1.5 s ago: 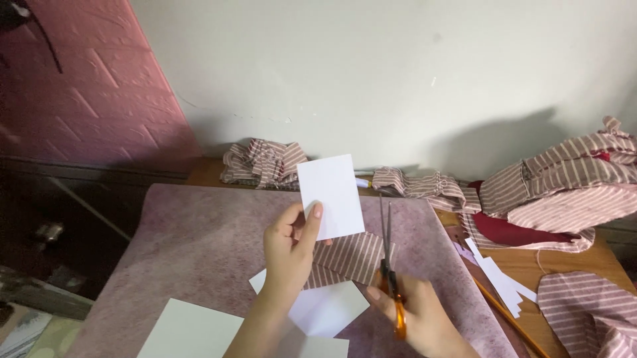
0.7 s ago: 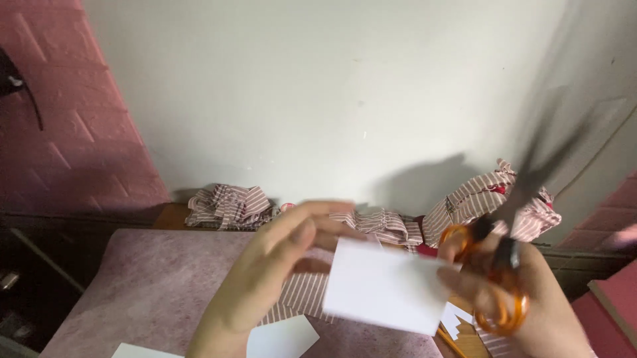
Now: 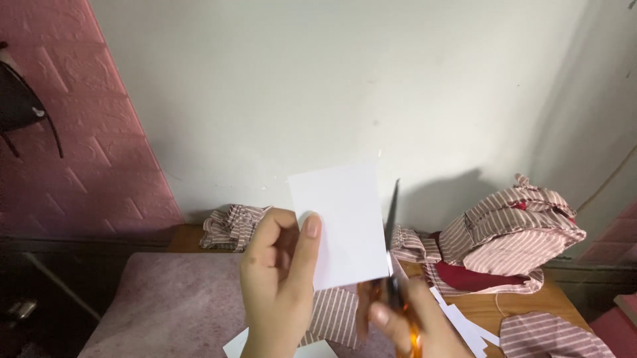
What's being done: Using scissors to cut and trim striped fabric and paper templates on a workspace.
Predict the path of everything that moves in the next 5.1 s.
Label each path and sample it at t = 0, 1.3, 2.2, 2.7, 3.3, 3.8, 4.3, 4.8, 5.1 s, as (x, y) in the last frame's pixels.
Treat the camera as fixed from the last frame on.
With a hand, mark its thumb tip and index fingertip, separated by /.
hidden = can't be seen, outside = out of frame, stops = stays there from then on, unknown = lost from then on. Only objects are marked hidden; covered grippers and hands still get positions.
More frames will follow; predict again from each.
white rectangular paper template: (341, 226) (335, 223) (325, 226) (331, 230) (347, 238) (352, 237) (302, 214) (257, 200) (263, 202)
orange-handled scissors: (390, 268) (383, 269) (374, 269) (376, 270) (389, 265) (395, 255) (412, 255) (345, 299) (418, 262)
left hand: (315, 224)/(310, 250) (310, 221)/(300, 249) (312, 219)/(307, 257) (322, 224)/(308, 262) (338, 231)/(335, 256) (343, 232)/(340, 257) (292, 209)/(299, 226) (245, 202)/(247, 188) (254, 202)/(256, 193)
right hand: (374, 311)/(376, 278) (364, 306)/(374, 325) (358, 308)/(372, 326) (361, 306)/(376, 326) (374, 304)/(381, 324) (380, 297)/(370, 303) (418, 285)/(410, 265) (380, 310)/(373, 308) (410, 294)/(410, 273)

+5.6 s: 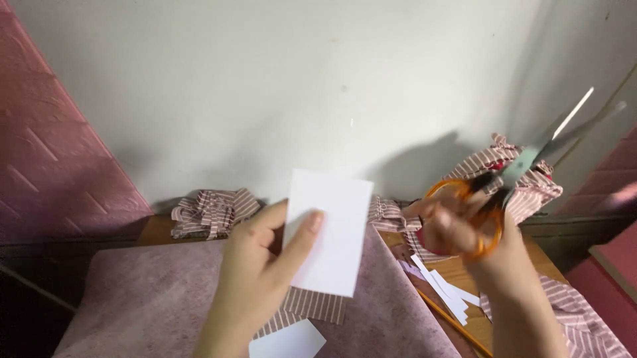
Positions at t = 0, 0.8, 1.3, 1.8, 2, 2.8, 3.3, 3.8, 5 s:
white rectangular paper template: (326, 232) (296, 213) (275, 209) (274, 207) (265, 204) (365, 296) (365, 211) (350, 212) (315, 233)
orange-handled scissors: (511, 174) (368, 233) (346, 257) (346, 257) (344, 257) (465, 196) (488, 192) (467, 197) (389, 223)
left hand: (317, 222)/(326, 226) (289, 209)/(297, 235) (267, 210)/(282, 210) (263, 209)/(276, 212) (258, 205)/(269, 230) (374, 290)/(332, 300) (337, 239)/(318, 250) (318, 236)/(294, 257) (298, 214)/(306, 235)
right hand: (433, 213)/(415, 215) (353, 300)/(331, 288) (328, 315)/(353, 323) (334, 306)/(354, 318) (333, 307)/(357, 318) (406, 265)/(404, 243) (407, 237)/(420, 247) (390, 239)/(407, 264) (371, 279)/(374, 266)

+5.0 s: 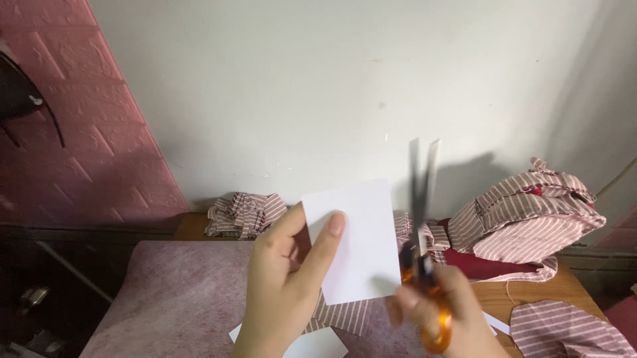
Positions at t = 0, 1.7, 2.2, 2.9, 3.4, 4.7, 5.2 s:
white rectangular paper template: (354, 242) (383, 276) (426, 231) (375, 234) (360, 219) (310, 219) (308, 217)
orange-handled scissors: (419, 239) (487, 226) (529, 242) (496, 242) (438, 249) (380, 281) (376, 280)
left hand: (340, 222)/(345, 243) (352, 261)/(371, 273) (386, 279)/(382, 257) (346, 224)/(351, 221) (367, 240)/(370, 239) (322, 233)/(305, 270) (316, 231)/(302, 266)
right hand: (398, 293)/(402, 280) (430, 298)/(426, 267) (427, 278)/(430, 265) (407, 284)/(427, 279) (385, 308)/(398, 283) (368, 309)/(386, 336) (363, 327)/(383, 348)

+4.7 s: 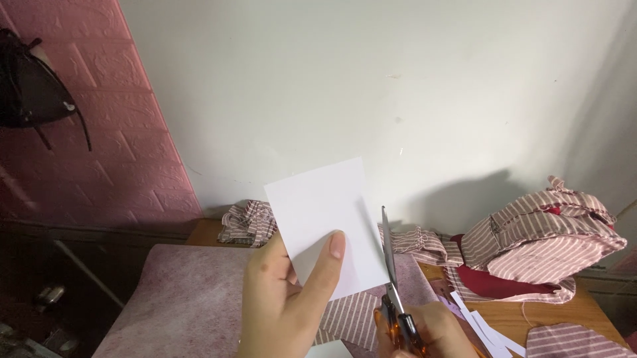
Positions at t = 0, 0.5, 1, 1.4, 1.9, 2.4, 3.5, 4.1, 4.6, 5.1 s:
white rectangular paper template: (330, 229) (328, 227) (324, 225) (320, 225) (323, 226) (313, 218) (374, 257) (378, 257) (378, 254) (370, 248)
orange-handled scissors: (393, 293) (390, 292) (388, 290) (385, 289) (386, 285) (392, 287) (422, 282) (426, 279) (424, 276) (430, 249)
left hand: (341, 243)/(324, 278) (336, 240)/(321, 274) (334, 239)/(328, 264) (332, 238)/(326, 263) (334, 238)/(325, 270) (319, 231)/(326, 227) (380, 264)/(370, 289) (386, 262)/(372, 289) (385, 259)/(373, 286) (374, 254)/(372, 268)
right hand: (380, 322)/(398, 349) (377, 339)/outside (371, 346)/outside (379, 351)/(386, 355) (375, 336)/(391, 357) (401, 346)/(389, 355) (425, 337)/(421, 345) (423, 332)/(424, 342) (415, 326)/(420, 357) (440, 298)/(426, 312)

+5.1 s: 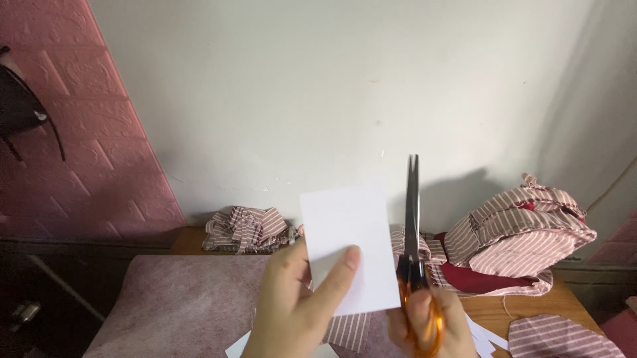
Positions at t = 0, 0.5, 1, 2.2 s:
white rectangular paper template: (351, 251) (268, 222) (244, 214) (298, 231)
orange-handled scissors: (412, 249) (391, 258) (320, 316) (469, 240)
left hand: (355, 256)/(354, 270) (271, 230)/(279, 211) (240, 226)/(245, 199) (301, 248)/(297, 233)
right hand: (423, 296)/(411, 311) (387, 287)/(406, 311) (346, 337)/(340, 320) (471, 276)/(479, 278)

